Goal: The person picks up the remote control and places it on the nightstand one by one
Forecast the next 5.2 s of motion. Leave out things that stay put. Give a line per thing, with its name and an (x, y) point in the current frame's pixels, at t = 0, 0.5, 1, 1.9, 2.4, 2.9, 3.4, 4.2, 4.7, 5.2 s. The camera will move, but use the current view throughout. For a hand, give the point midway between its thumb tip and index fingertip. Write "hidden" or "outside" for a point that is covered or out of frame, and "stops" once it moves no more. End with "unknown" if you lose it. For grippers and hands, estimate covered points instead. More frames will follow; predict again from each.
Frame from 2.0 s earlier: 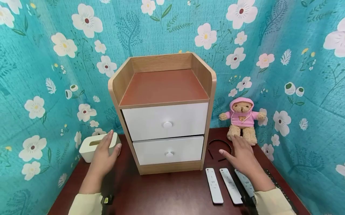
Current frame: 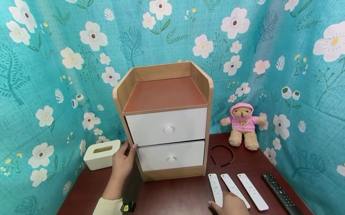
white remote control: (216, 190) (216, 189) (217, 187) (234, 163) (202, 144) (162, 112) (143, 102) (136, 102) stops
right hand: (220, 204) (222, 205) (224, 199) (245, 175) (217, 156) (174, 123) (148, 105) (140, 113) (171, 144) (204, 164)

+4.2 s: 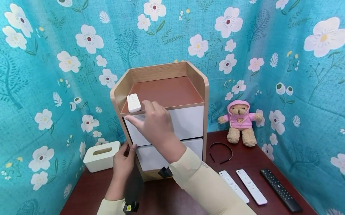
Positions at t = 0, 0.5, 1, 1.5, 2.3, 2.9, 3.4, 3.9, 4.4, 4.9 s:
white remote control: (233, 186) (233, 186) (233, 186) (233, 186) (233, 186) (232, 184) (229, 182) (223, 165) (199, 142) (172, 124)
right hand: (137, 113) (169, 142) (203, 162) (232, 178) (243, 198) (242, 198) (236, 191) (233, 176) (209, 151) (188, 130)

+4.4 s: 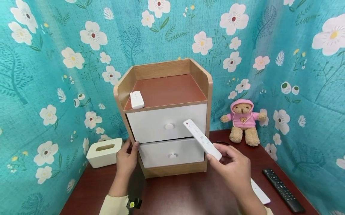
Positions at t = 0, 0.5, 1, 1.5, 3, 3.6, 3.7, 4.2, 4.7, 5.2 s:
white remote control: (202, 140) (175, 121) (166, 102) (156, 93) (154, 97) stops
right hand: (212, 150) (191, 128) (179, 110) (162, 98) (160, 102) (197, 142) (206, 146) (248, 171) (258, 191) (262, 197)

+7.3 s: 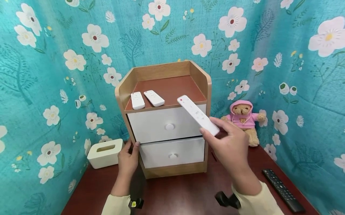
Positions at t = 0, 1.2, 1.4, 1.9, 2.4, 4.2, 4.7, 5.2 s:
white remote control: (198, 115) (170, 92) stops
black remote control: (282, 190) (282, 190) (282, 190) (282, 190) (282, 190) hidden hidden (272, 181)
right hand: (208, 123) (177, 94) (177, 96) (180, 102) (213, 149) unknown

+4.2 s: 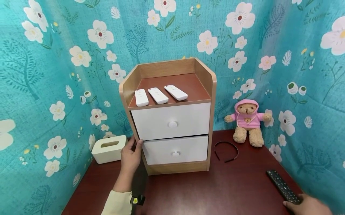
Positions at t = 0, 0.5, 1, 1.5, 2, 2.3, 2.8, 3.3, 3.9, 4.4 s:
black remote control: hidden hidden (277, 182) (263, 162) (252, 134) (226, 114) (199, 87) (195, 86) (195, 89) (196, 90)

